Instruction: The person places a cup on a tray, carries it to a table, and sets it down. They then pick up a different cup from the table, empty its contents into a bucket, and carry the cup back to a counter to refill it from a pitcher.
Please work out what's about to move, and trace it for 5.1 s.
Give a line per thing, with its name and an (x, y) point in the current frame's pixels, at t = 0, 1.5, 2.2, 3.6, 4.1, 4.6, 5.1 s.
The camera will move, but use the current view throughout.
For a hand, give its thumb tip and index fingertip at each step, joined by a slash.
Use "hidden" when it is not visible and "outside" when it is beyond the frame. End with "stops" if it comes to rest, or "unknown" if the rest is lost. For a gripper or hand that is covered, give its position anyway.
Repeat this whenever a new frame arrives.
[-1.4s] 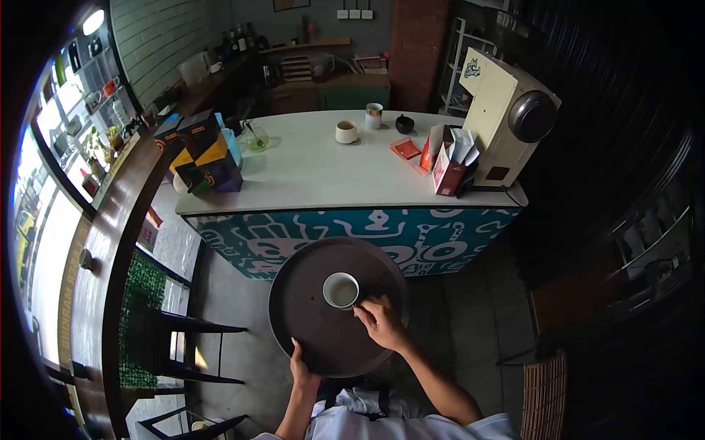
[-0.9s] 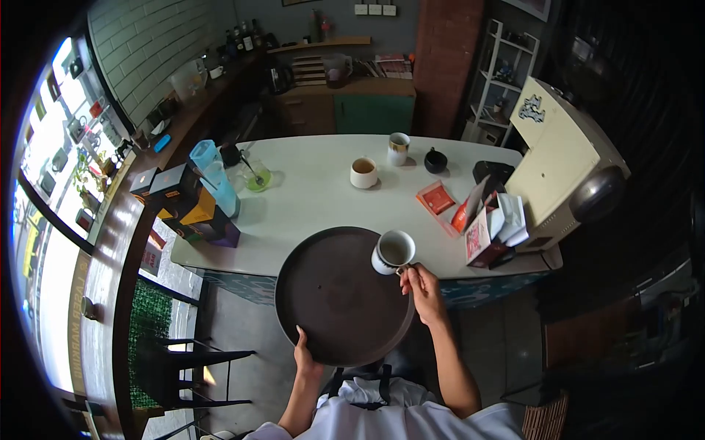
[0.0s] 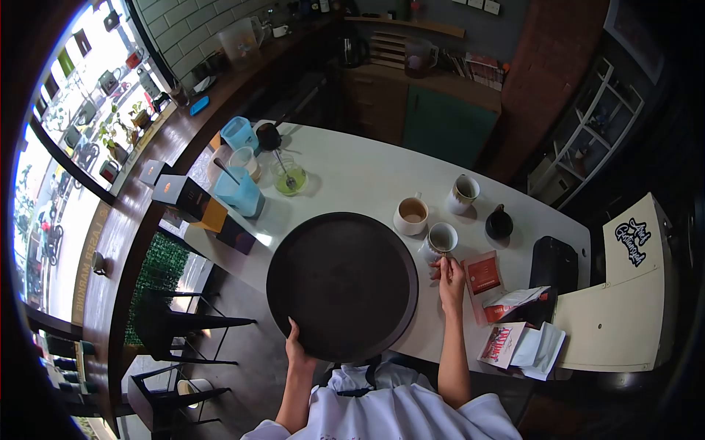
round dark brown tray: (342, 287) (310, 318) (235, 405) outside outside outside (133, 437)
tall white mug with gold handle and dark band: (463, 194) (361, 232) (210, 417) outside outside outside outside
teal cup with white interior: hidden (88, 364) (88, 364) (92, 373) (92, 373) (93, 373) (87, 394)
left hand: (291, 317)/(303, 310) (274, 362)/(283, 351) outside/(240, 432) outside outside unknown
right hand: (442, 256)/(437, 258) (360, 239)/(363, 194) (220, 424)/(193, 409) (94, 393)/(85, 378) (94, 389)/(89, 378) (95, 387)/(87, 367) outside/(107, 435)

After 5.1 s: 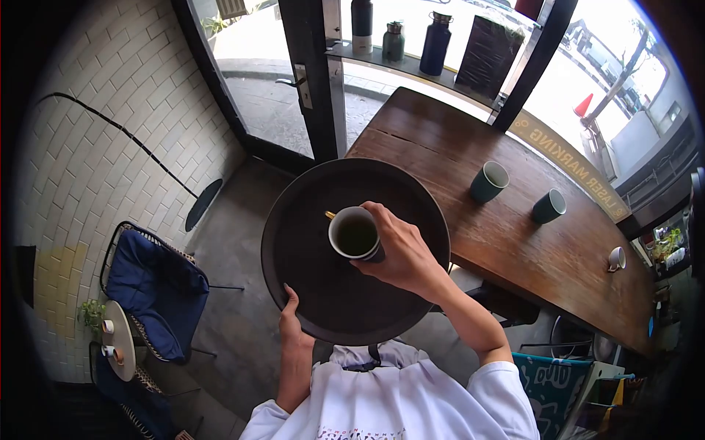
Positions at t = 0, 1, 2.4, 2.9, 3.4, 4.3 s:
round dark brown tray: (356, 251) (343, 262) (343, 284) (305, 319) (316, 332) (335, 329)
tall white mug with gold handle and dark band: (355, 234) (435, 138) stops
teal cup with white interior: (489, 181) (489, 181) (442, 223) (299, 311) (323, 315) (385, 255)
left hand: (289, 283)/(302, 276) (283, 297)/(293, 290) (286, 324)/(297, 314) (269, 364)/(277, 353) (291, 358)/(292, 355) (321, 346)/(325, 351)
right hand: (357, 262)/(365, 202) (426, 136)/(454, 125) (425, 238)/(439, 203) (306, 324)/(296, 291) (322, 328)/(321, 307) (376, 254)/(392, 250)

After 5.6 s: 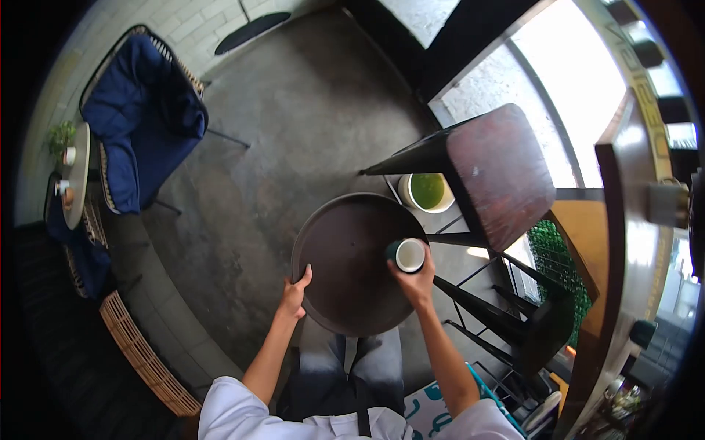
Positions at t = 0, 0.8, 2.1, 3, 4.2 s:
round dark brown tray: (359, 264) outside outside outside outside
teal cup with white interior: (407, 255) outside outside outside outside
left hand: (309, 263)/(310, 260) outside/(404, 431) outside outside outside
right hand: (391, 260)/(411, 239) outside outside outside outside

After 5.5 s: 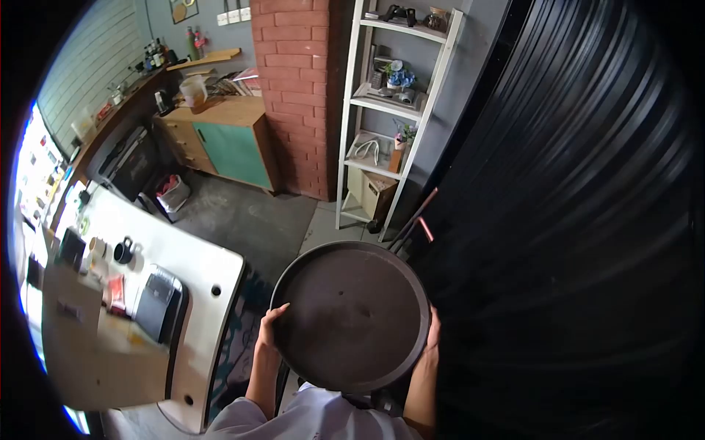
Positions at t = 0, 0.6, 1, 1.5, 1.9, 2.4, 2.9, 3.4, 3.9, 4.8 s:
round dark brown tray: (350, 317) (322, 173) (267, 144) (236, 111) (209, 116) (224, 111) (210, 102) stops
left hand: (282, 308)/(294, 306) (271, 203)/(277, 203) (230, 197)/(235, 194) (210, 157)/(214, 155) (189, 148)/(194, 147) (205, 123)/(211, 128) (206, 121)/(204, 130) (137, 170)/(139, 171) (105, 215)/(105, 223) (99, 238)/(102, 244)
right hand: (432, 302)/(415, 294) (395, 166)/(378, 168) (318, 131)/(304, 136) (273, 103)/(263, 110) (240, 108)/(236, 116) (259, 116)/(263, 112) (206, 111)/(205, 110) (146, 156)/(143, 158) (110, 200)/(111, 203) (87, 256)/(85, 263)

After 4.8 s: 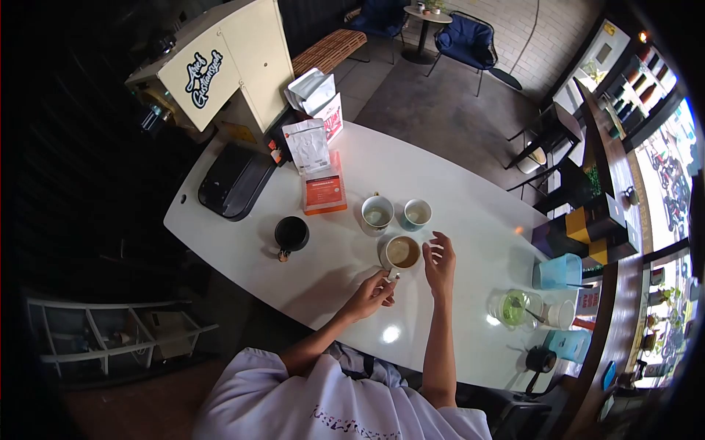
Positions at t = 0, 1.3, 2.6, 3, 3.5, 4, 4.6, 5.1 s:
cream mug: (401, 254) (354, 263) (371, 278) (377, 284) (426, 338) (429, 431) outside outside
left hand: (394, 283)/(394, 277) (335, 270)/(340, 277) (351, 275)/(347, 285) (356, 281)/(352, 292) (407, 325)/(394, 333) (427, 420)/(410, 417) outside outside
right hand: (424, 242)/(434, 231) (362, 284)/(376, 249) (356, 287)/(389, 261) (362, 294)/(399, 270) (404, 344)/(448, 335) (410, 436)/outside outside outside

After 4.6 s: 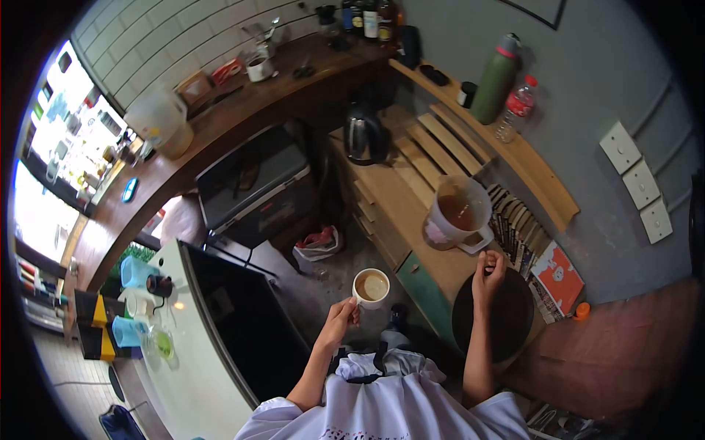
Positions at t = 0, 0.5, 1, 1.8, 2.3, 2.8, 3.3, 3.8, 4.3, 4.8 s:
cream mug: (370, 288) (394, 249) (402, 216) (392, 187) (382, 186) (374, 187) stops
clear plastic pitcher of tea: (457, 214) (454, 214) (459, 223) (429, 202) (415, 194) (407, 194) (406, 195) (404, 191) stops
left hand: (355, 295)/(355, 310) (377, 256)/(383, 274) (385, 218)/(388, 237) (379, 190)/(382, 207) (368, 190)/(374, 206) (362, 192)/(368, 206) stops
right hand: (482, 251)/(488, 250) (487, 222)/(478, 241) (493, 228)/(484, 243) (458, 196)/(465, 217) (439, 179)/(449, 200) (424, 174)/(433, 192) (424, 173)/(432, 192) (420, 170)/(427, 187) stops

